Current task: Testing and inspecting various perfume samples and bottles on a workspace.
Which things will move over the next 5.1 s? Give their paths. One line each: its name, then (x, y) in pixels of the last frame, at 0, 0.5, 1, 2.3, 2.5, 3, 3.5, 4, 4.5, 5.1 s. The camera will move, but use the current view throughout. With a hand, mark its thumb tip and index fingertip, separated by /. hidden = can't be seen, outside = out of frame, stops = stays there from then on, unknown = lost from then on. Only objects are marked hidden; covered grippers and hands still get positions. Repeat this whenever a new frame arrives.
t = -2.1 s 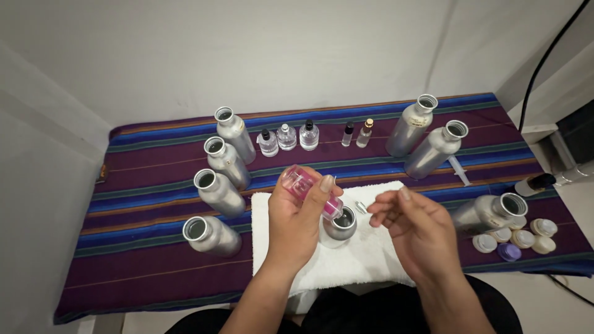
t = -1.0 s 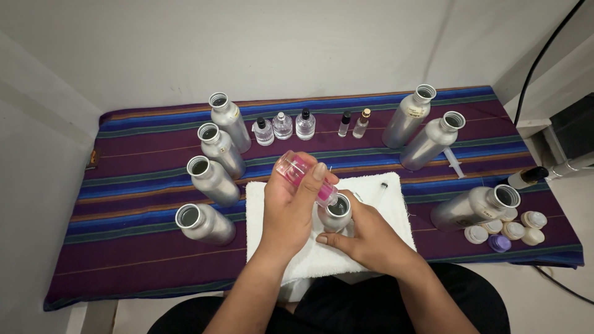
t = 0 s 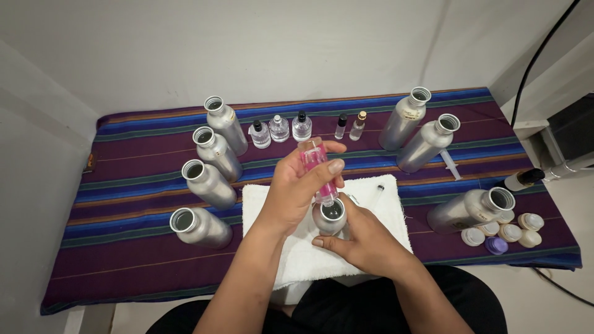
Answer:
pink glass perfume bottle: (317, 171) (321, 171) (321, 175) (262, 204) (281, 202) (304, 216) (309, 227) (319, 234) (320, 241) (319, 240)
silver spray pump: (354, 199) (354, 199) (354, 199) (354, 199) (362, 199) (393, 200) (365, 219) (366, 227) (360, 236) (364, 232)
left hand: (340, 164)/(344, 151) (347, 171)/(347, 148) (348, 193)/(345, 165) (262, 209)/(268, 191) (289, 220)/(279, 197) (316, 234)/(296, 205) (322, 244)/(316, 214) (331, 253)/(326, 221) (327, 242)/(329, 230) (333, 261)/(326, 224)
right hand: (314, 240)/(324, 216) (314, 240)/(321, 208) (315, 243)/(319, 198) (351, 206)/(355, 184) (349, 201)/(350, 195) (408, 199)/(390, 187) (365, 232)/(370, 212) (362, 235)/(362, 217) (360, 250)/(358, 236) (363, 240)/(361, 221)

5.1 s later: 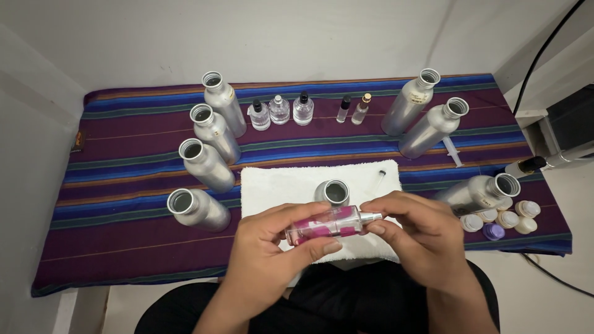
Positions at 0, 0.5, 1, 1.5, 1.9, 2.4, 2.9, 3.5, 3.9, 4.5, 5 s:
pink glass perfume bottle: (324, 225) (368, 140) (325, 97) (323, 106) stops
silver spray pump: (370, 218) (427, 138) (330, 79) (327, 87) stops
small clear glass spray bottle: (359, 114) (359, 114) (358, 115) (357, 115) (356, 116) (374, 161) (333, 202) (335, 204) (335, 205) (329, 199) (304, 190)
gold spray pump with tube: (366, 100) (366, 100) hidden hidden hidden (415, 154) (364, 186) (365, 190) (366, 190) (405, 169) (369, 157)
left hand: (337, 247)/(331, 209) (309, 221)/(291, 171) (325, 237)/(312, 188) (322, 226)/(318, 195) (322, 226)/(319, 195) (341, 226)/(317, 171) (333, 212)/(338, 201) (330, 215)/(339, 199) (328, 215)/(337, 196) (320, 212)/(330, 194) (302, 203)/(304, 182)
right hand: (367, 226)/(365, 207) (392, 149)/(410, 118) (325, 94)/(326, 72) (346, 82)/(344, 66) (362, 109)/(367, 107) (411, 147)/(406, 151) (358, 189)/(352, 187) (354, 197)/(352, 188) (362, 206)/(360, 175) (402, 182)/(414, 166) (363, 165)/(369, 148)

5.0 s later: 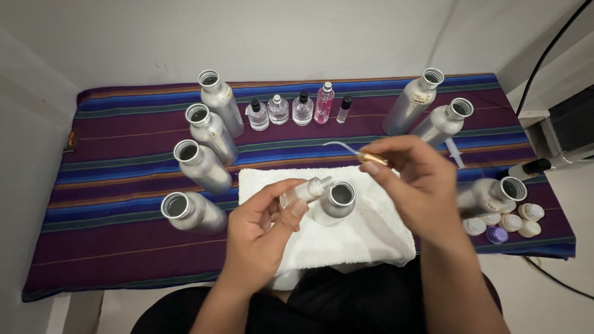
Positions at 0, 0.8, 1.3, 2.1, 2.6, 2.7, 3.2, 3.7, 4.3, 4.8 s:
small clear glass spray bottle: (303, 193) (314, 195) (317, 182) (322, 173) (324, 171) (324, 170) (325, 167) (325, 163) stops
gold spray pump with tube: (372, 160) (345, 168) (344, 168) (344, 167) (345, 168) (345, 168) (346, 165) stops
left hand: (302, 207)/(304, 185) (324, 204)/(309, 183) (331, 191)/(321, 172) (335, 177)/(330, 165) (335, 176)/(328, 145) (334, 175)/(326, 141) (326, 170)/(315, 131) (321, 174)/(309, 135) (320, 173)/(310, 133) (324, 176)/(316, 131)
right hand: (366, 168)/(372, 150) (340, 174)/(338, 163) (338, 173)/(336, 165) (340, 172)/(336, 163) (339, 173)/(335, 162) (339, 172)/(336, 161) (341, 167)/(335, 157) (346, 161)/(341, 151) stops

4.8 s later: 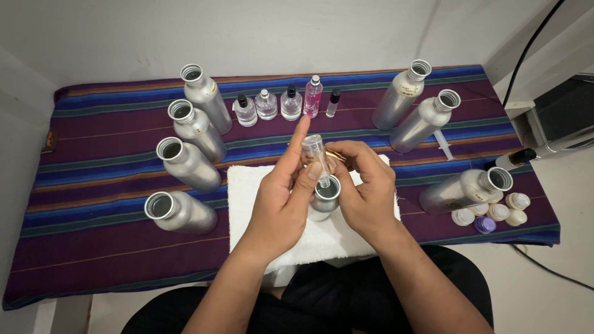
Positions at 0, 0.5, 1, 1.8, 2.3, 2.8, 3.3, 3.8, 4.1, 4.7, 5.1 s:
small clear glass spray bottle: (316, 158) (322, 162) (320, 170) (292, 165) (296, 163) (318, 177) (324, 183) (319, 181) (324, 183) (330, 179) (360, 123)
gold spray pump with tube: (336, 156) (339, 156) (341, 153) (381, 153) (392, 163) (362, 174) (368, 177) (362, 174) (363, 177) (371, 169) (381, 119)
left hand: (311, 171)/(302, 125) (323, 182)/(318, 139) (326, 186)/(319, 148) (297, 172)/(270, 153) (297, 175)/(275, 157) (325, 190)/(301, 166) (332, 198)/(311, 171) (326, 194)/(306, 170) (332, 199)/(312, 173) (329, 196)/(315, 169) (326, 217)/(308, 176)
right hand: (333, 157)/(329, 146) (332, 157)/(328, 147) (336, 154)/(334, 147) (369, 157)/(380, 139) (383, 169)/(390, 155) (353, 187)/(358, 168) (360, 181)/(354, 188) (361, 191)/(362, 144) (361, 189)/(356, 160) (363, 178)/(363, 161) (373, 125)/(378, 112)

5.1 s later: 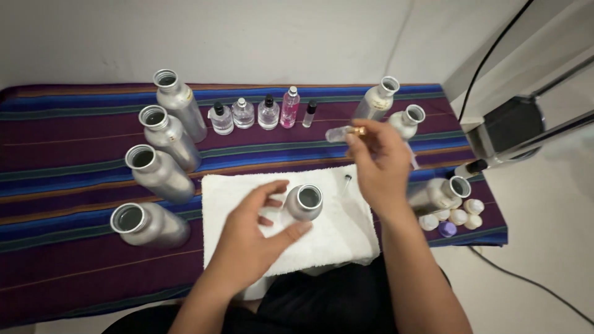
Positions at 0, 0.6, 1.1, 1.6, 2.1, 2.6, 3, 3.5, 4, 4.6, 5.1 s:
small clear glass spray bottle: (338, 135) (321, 120) (324, 120) stops
gold spray pump with tube: (357, 131) (328, 104) stops
slim clear glass vial: (307, 121) (307, 121) (305, 123) (338, 158) (298, 202) (305, 203) (297, 200) (300, 213) (305, 236) (291, 218) (289, 203)
black vial cap: (312, 108) (312, 108) (313, 111) (371, 155) (323, 190) (324, 191) (318, 186) (311, 199) (317, 222) (352, 182) (349, 167)
left hand: (307, 226)/(288, 185) (298, 233)/(289, 199) (287, 235)/(283, 196) (287, 210)/(265, 157) (295, 206)/(304, 191) (296, 205)/(310, 195) (297, 206)/(301, 187) (285, 216)/(301, 206) (293, 220)/(324, 216) (276, 208)/(307, 218) (279, 206)/(291, 198)
right hand: (350, 137)/(354, 124) (324, 110)/(334, 97) (305, 118)/(311, 109) (362, 159)/(368, 148) (322, 195)/(320, 180) (323, 209)/(314, 171) (329, 200)/(318, 169) (318, 216)/(311, 179) (332, 225)/(309, 211) (365, 188)/(362, 164) (361, 170)/(357, 151)

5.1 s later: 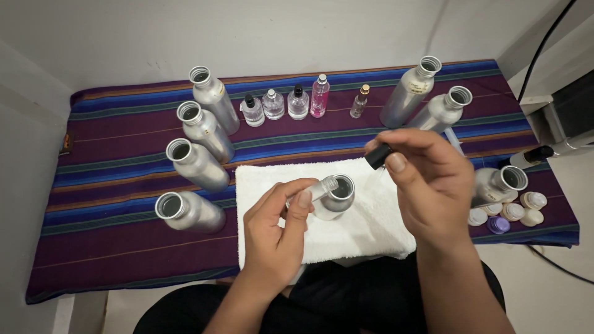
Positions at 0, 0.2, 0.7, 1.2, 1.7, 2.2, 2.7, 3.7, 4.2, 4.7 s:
slim clear glass vial: (316, 192) (316, 193) (314, 191) (324, 191) (324, 190) (319, 188) (326, 176) (312, 173) (309, 192) (320, 205)
black vial cap: (379, 155) (380, 154) (381, 155) (376, 156) (372, 156) (362, 161) (359, 163) (368, 162) (345, 184) (355, 197)
left hand: (304, 195)/(317, 187) (312, 196)/(316, 183) (322, 191)/(319, 180) (339, 190)/(334, 178) (339, 189)/(337, 180) (332, 186)/(329, 177) (344, 178)/(336, 174) (307, 179)/(306, 164) (313, 201)/(313, 180) (327, 215)/(325, 194)
right hand: (390, 157)/(387, 137) (391, 155)/(389, 136) (392, 156)/(390, 136) (386, 157)/(384, 139) (380, 158)/(380, 128) (367, 166)/(369, 148) (365, 167)/(367, 148) (369, 174)/(373, 141) (351, 192)/(350, 170) (364, 178)/(370, 203)

